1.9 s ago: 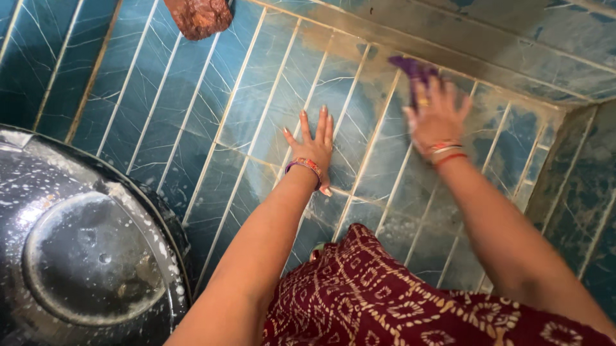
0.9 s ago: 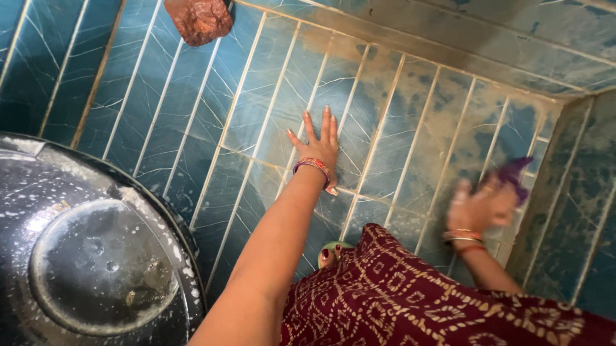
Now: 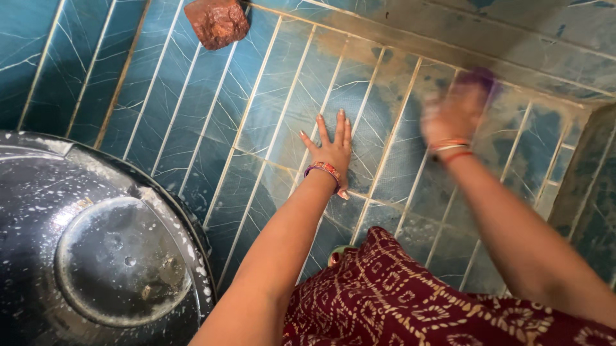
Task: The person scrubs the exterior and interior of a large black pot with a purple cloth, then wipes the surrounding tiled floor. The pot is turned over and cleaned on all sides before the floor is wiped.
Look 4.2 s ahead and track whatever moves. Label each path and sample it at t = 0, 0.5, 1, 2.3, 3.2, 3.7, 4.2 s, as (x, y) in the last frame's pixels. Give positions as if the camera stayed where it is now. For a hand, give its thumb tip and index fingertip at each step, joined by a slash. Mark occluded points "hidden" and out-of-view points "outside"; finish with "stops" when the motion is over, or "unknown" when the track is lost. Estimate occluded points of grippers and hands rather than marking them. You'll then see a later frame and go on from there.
purple cloth: (475, 85) (469, 124) (338, 99) (508, 126) (492, 86) (372, 152) (351, 127)
left hand: (343, 198)/(346, 120) (343, 199)/(347, 120) (337, 201)/(344, 137) (340, 202)/(344, 123) (315, 192)/(296, 121) stops
right hand: (437, 107)/(450, 91) (480, 136)/(478, 126) (348, 136)/(336, 122) (501, 139)/(541, 117) (468, 90)/(482, 78) (397, 163)/(390, 147) (359, 173)/(356, 148)

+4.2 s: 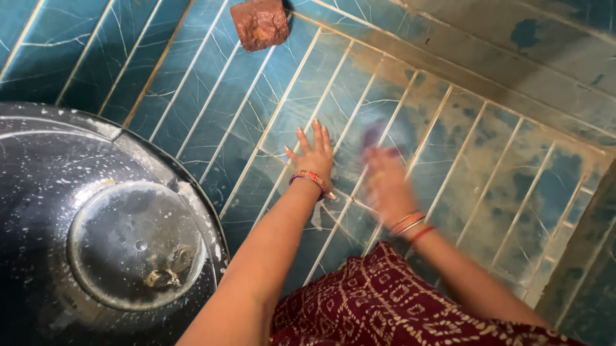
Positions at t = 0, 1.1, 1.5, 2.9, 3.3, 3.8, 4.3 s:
purple cloth: (375, 139) (357, 154) (515, 140) (403, 172) (420, 188) (513, 135) (359, 159)
right hand: (377, 186)/(377, 160) (372, 179)/(363, 161) (506, 153)/(525, 146) (389, 175)/(387, 169) (415, 180)/(421, 182) (514, 153)/(535, 134) (349, 191)/(346, 163)

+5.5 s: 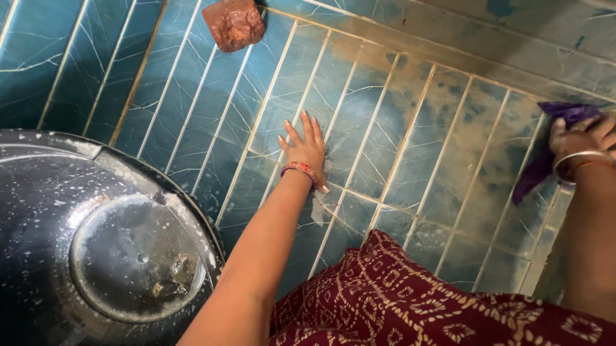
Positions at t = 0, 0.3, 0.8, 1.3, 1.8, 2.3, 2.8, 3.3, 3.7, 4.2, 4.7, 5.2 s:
purple cloth: (553, 139) (551, 139) (450, 126) (548, 123) (554, 124) (547, 154) (483, 206) (433, 121) (543, 113) (475, 108) (434, 98) (421, 63)
left hand: (324, 193)/(312, 118) (323, 193)/(312, 119) (321, 192)/(313, 118) (320, 189)/(313, 115) (323, 187)/(315, 113) (324, 173)/(335, 100) (382, 158)/(394, 128) (378, 163)/(391, 132) (335, 175)/(342, 117) (312, 174)/(316, 130) (302, 177)/(309, 123) (313, 181)/(319, 125)
right hand: (556, 121)/(592, 115) (547, 129)/(584, 121) (421, 143)/(436, 116) (535, 126)/(567, 114) (551, 119)/(580, 111) (520, 157)/(559, 158) (516, 190)/(509, 173) (430, 162)/(432, 131) (532, 134)/(549, 115) (409, 139)/(423, 109) (410, 128)/(436, 94) (389, 79)/(422, 48)

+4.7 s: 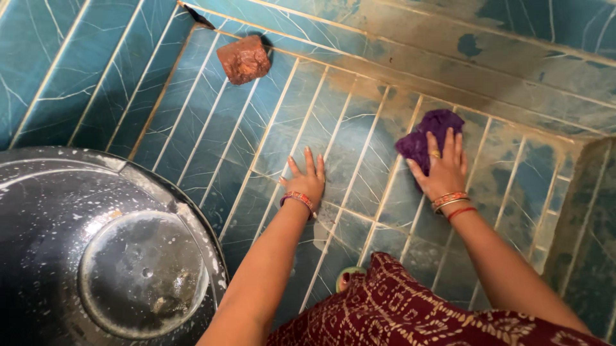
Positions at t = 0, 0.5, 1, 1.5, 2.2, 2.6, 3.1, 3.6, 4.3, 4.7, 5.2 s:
purple cloth: (429, 136) (416, 108) (371, 111) (520, 138) (369, 126) (423, 101) (384, 81) (480, 129) (391, 150) (491, 143) (343, 167)
left hand: (313, 205)/(320, 157) (323, 209)/(329, 159) (322, 204)/(331, 154) (319, 209)/(330, 155) (319, 205)/(332, 152) (323, 198)/(335, 151) (317, 196)/(330, 151) (316, 198)/(330, 152) (313, 202)/(329, 152) (315, 204)/(328, 152) (315, 218)/(324, 166)
right hand: (410, 162)/(430, 133) (389, 121)/(416, 96) (369, 136)/(365, 109) (497, 161)/(517, 146) (379, 140)/(383, 121) (402, 110)/(395, 99) (362, 96)/(354, 84) (459, 134)/(471, 126) (399, 167)/(398, 147) (473, 164)/(487, 143) (360, 195)/(346, 169)

